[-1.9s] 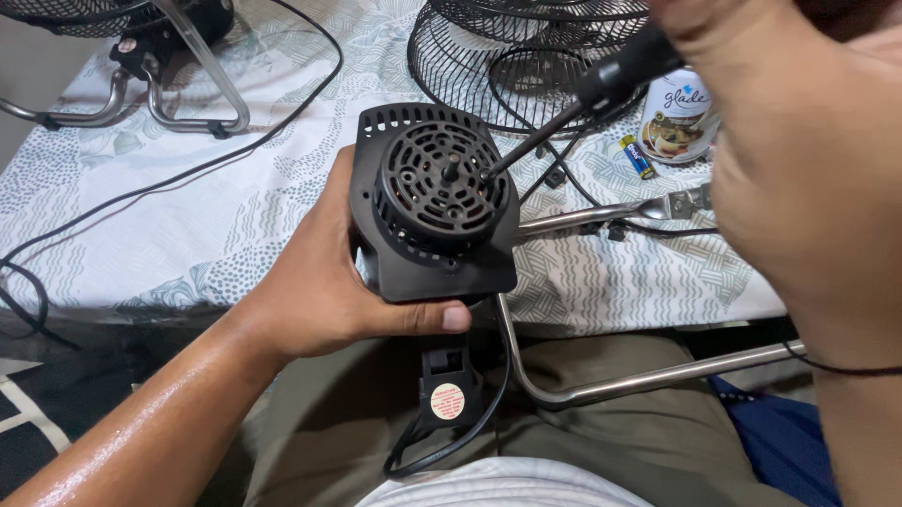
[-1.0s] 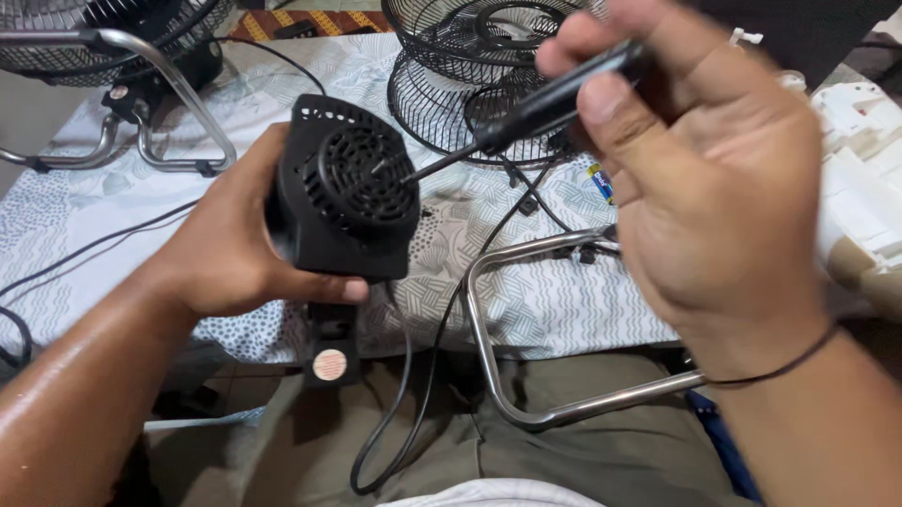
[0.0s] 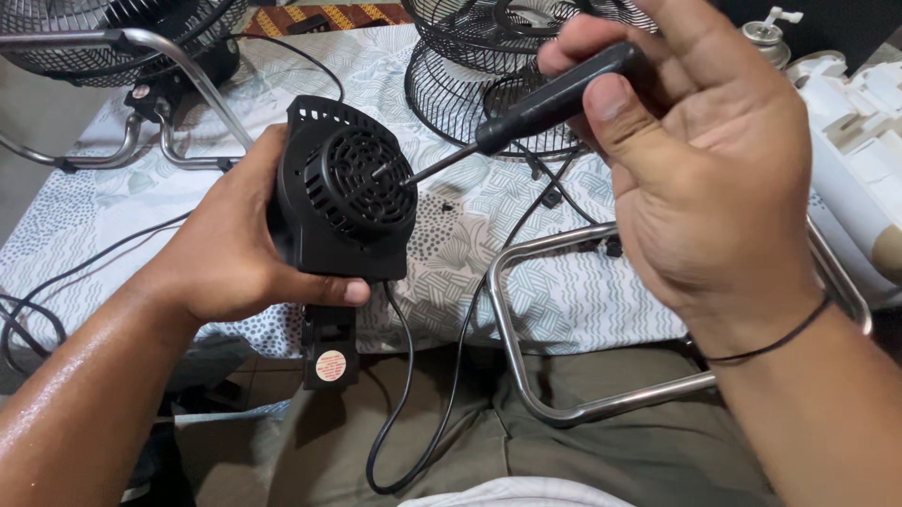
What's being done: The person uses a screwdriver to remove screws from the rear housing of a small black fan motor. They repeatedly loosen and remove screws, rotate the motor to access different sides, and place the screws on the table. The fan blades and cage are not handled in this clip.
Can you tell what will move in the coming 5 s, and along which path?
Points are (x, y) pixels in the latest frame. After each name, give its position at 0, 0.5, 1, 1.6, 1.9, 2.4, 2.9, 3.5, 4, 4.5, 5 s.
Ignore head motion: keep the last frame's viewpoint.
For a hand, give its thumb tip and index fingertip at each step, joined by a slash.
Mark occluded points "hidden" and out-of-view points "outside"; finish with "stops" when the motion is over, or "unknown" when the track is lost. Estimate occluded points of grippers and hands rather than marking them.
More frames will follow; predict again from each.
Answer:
black fan motor with cord: (345, 194) (336, 188) (332, 190) (336, 192) (367, 201) (429, 239) (431, 240) (440, 236) (430, 228) (424, 234) (429, 238)
black-handled screwdriver: (521, 120) (473, 83) (457, 79) (459, 78) (660, 137) (516, 231) (513, 238) (527, 224) (520, 220) (517, 233) (523, 226)
left hand: (359, 298)/(332, 146) (354, 289)/(320, 140) (355, 289)/(316, 138) (360, 290)/(319, 144) (387, 301)/(359, 150) (408, 346)/(410, 188) (411, 340)/(423, 221) (425, 354)/(431, 205) (421, 339)/(425, 185) (403, 264)/(417, 204) (398, 265)/(420, 197)
right hand: (595, 80)/outside (556, 29)/(534, 37) outside (504, 5)/(502, 18) (528, 144)/(563, 17) (459, 359)/(447, 155) (450, 356)/(432, 177) (471, 344)/(451, 159) (452, 327)/(445, 168) (441, 343)/(451, 168) (442, 314)/(465, 169)

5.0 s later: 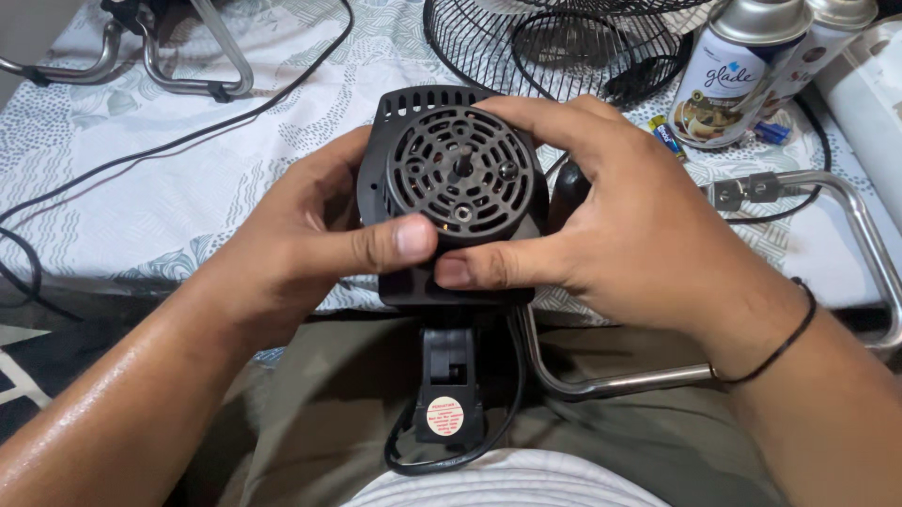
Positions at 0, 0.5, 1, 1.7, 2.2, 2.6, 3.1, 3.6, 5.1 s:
black-handled screwdriver: (568, 190) (571, 189) (571, 196) (577, 218) (604, 275) (585, 279) (606, 238) (740, 313) (657, 265)
left hand: (422, 231)/(445, 144) (400, 178)/(449, 148) (408, 184)/(450, 144) (421, 275)/(400, 32) (364, 97)/(439, 123) (366, 105)/(448, 138) (419, 156)/(472, 148) (434, 440)/(444, 117) (383, 91)/(508, 253)
right hand: (464, 288)/(499, 114) (451, 267)/(488, 115) (452, 272)/(485, 115) (472, 273)/(513, 103) (539, 143)/(520, 165) (535, 144)/(519, 186) (532, 175)/(537, 171) (570, 299)/(619, 272) (600, 98)/(550, 127)

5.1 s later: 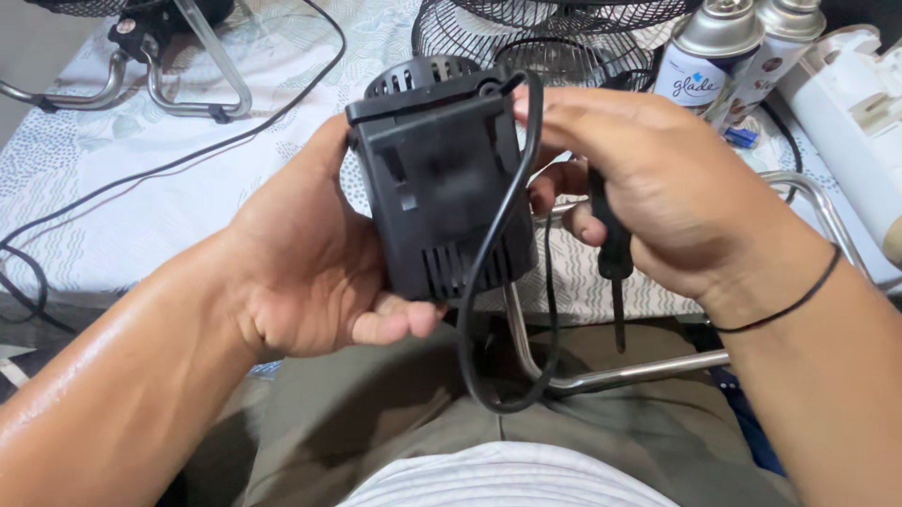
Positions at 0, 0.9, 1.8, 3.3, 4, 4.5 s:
black fan motor with cord: (443, 183) (450, 197) (359, 130) (346, 122) (412, 128) (434, 135)
black-handled screwdriver: (613, 246) (607, 265) hidden hidden (563, 204) (598, 236)
small dark screw: hidden hidden (457, 165) hidden (461, 88) (466, 96)
left hand: (365, 99)/(483, 245) (354, 130)/(450, 308) (286, 107)/(330, 113) (380, 217)/(347, 54) (420, 205)/(439, 59) (443, 214)/(465, 71)
right hand: (552, 99)/(514, 127) (534, 133)/(527, 191) (520, 121)/(500, 66) (476, 140)/(479, 135) (467, 93)/(462, 90) (477, 104)/(482, 100)

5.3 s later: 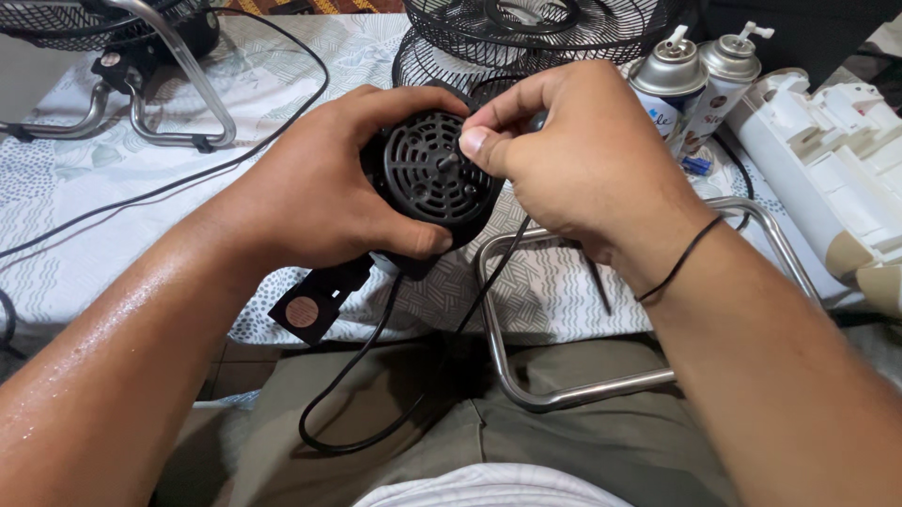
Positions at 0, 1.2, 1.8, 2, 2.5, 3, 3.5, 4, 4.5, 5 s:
black fan motor with cord: (434, 175) (446, 190) (443, 182) (446, 182) (446, 181) (453, 188) (454, 188) (451, 188) (443, 190) (446, 200)
black-handled screwdriver: (593, 270) (665, 156) (655, 106) (640, 114) (637, 115) (638, 121) (643, 123) (602, 94) (646, 99) (654, 172)
left hand: (437, 245)/(459, 116) (437, 264)/(478, 136) (435, 250)/(472, 130) (436, 251)/(469, 133) (437, 249)/(472, 134) (445, 264)/(482, 138) (446, 263)/(485, 141) (444, 261)/(482, 138) (442, 268)/(478, 135) (437, 277)/(483, 155)
right hand: (466, 139)/(479, 141) (669, 109)/(685, 22) (709, 90)/(711, 59) (681, 96)/(710, 78) (676, 97)/(710, 74) (607, 105)/(681, 56) (645, 42)/(693, 155) (613, 71)/(663, 38) (584, 112)/outside (601, 170)/(676, 145)

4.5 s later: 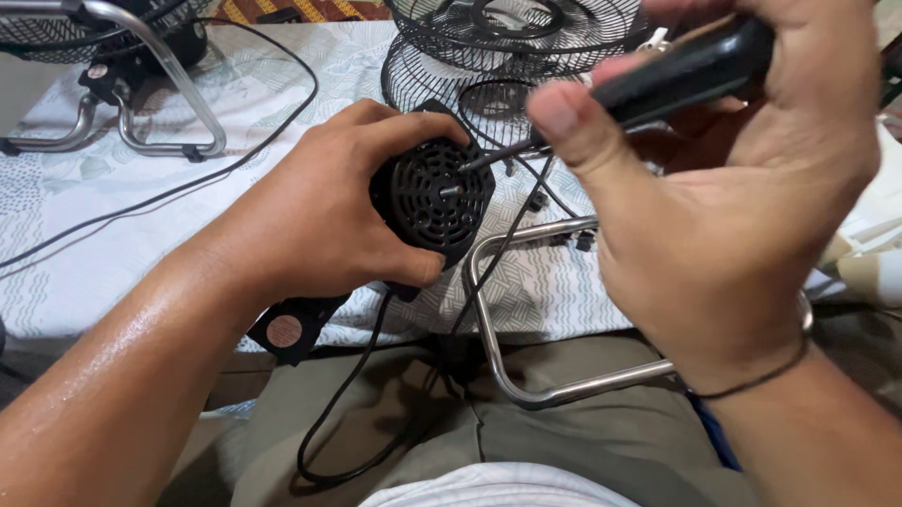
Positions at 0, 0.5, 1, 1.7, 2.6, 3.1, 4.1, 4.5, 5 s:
black fan motor with cord: (430, 194) (434, 205) (435, 215) (398, 218) (396, 221) (396, 216) (399, 221) (397, 223) (402, 217)
black-handled screwdriver: (613, 103) (627, 173) (547, 281) (546, 276) (536, 283) (541, 271) stops
left hand: (430, 271)/(463, 141) (426, 280)/(468, 161) (437, 287)/(483, 177) (429, 186)/(384, 144) (422, 192)/(383, 137) (422, 191)/(381, 138) (424, 194)/(379, 134) (424, 196)/(381, 136) (426, 187)/(377, 127)
right hand: (557, 116)/(684, 5) (577, 171)/(647, 147) (532, 269)/(549, 306) (546, 282)/(549, 296) (548, 297)/(550, 301) (535, 292)/(538, 274) (554, 273)/(562, 282) (542, 290)/(541, 275) (535, 303)/(542, 263)

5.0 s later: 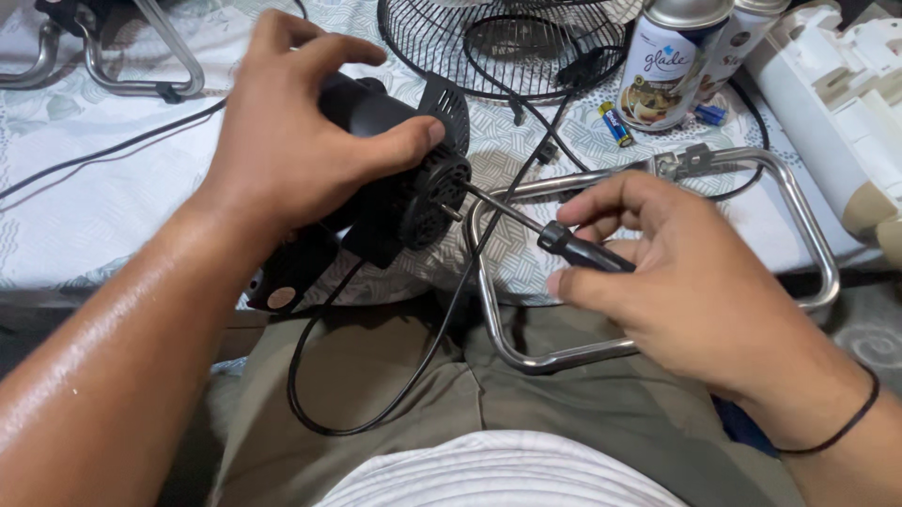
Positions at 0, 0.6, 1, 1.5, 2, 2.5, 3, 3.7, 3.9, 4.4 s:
black-handled screwdriver: (558, 241) (553, 260) (545, 256) (546, 269) (534, 265) (540, 247) (536, 248) (549, 252) (555, 232) (543, 233)
left hand: (426, 141)/(368, 68) (405, 97)/(408, 110) (399, 94)/(401, 102) (403, 98)/(407, 105) (416, 113)/(411, 98) stops
right hand: (550, 274)/(557, 229) (554, 267)/(546, 280) (534, 235)/(513, 276) (532, 233)/(516, 287) (539, 237)/(515, 286) (547, 232)/(558, 257) (534, 239)/(543, 250) (547, 217)/(531, 267) (546, 247)/(564, 231) (545, 238)/(555, 258)

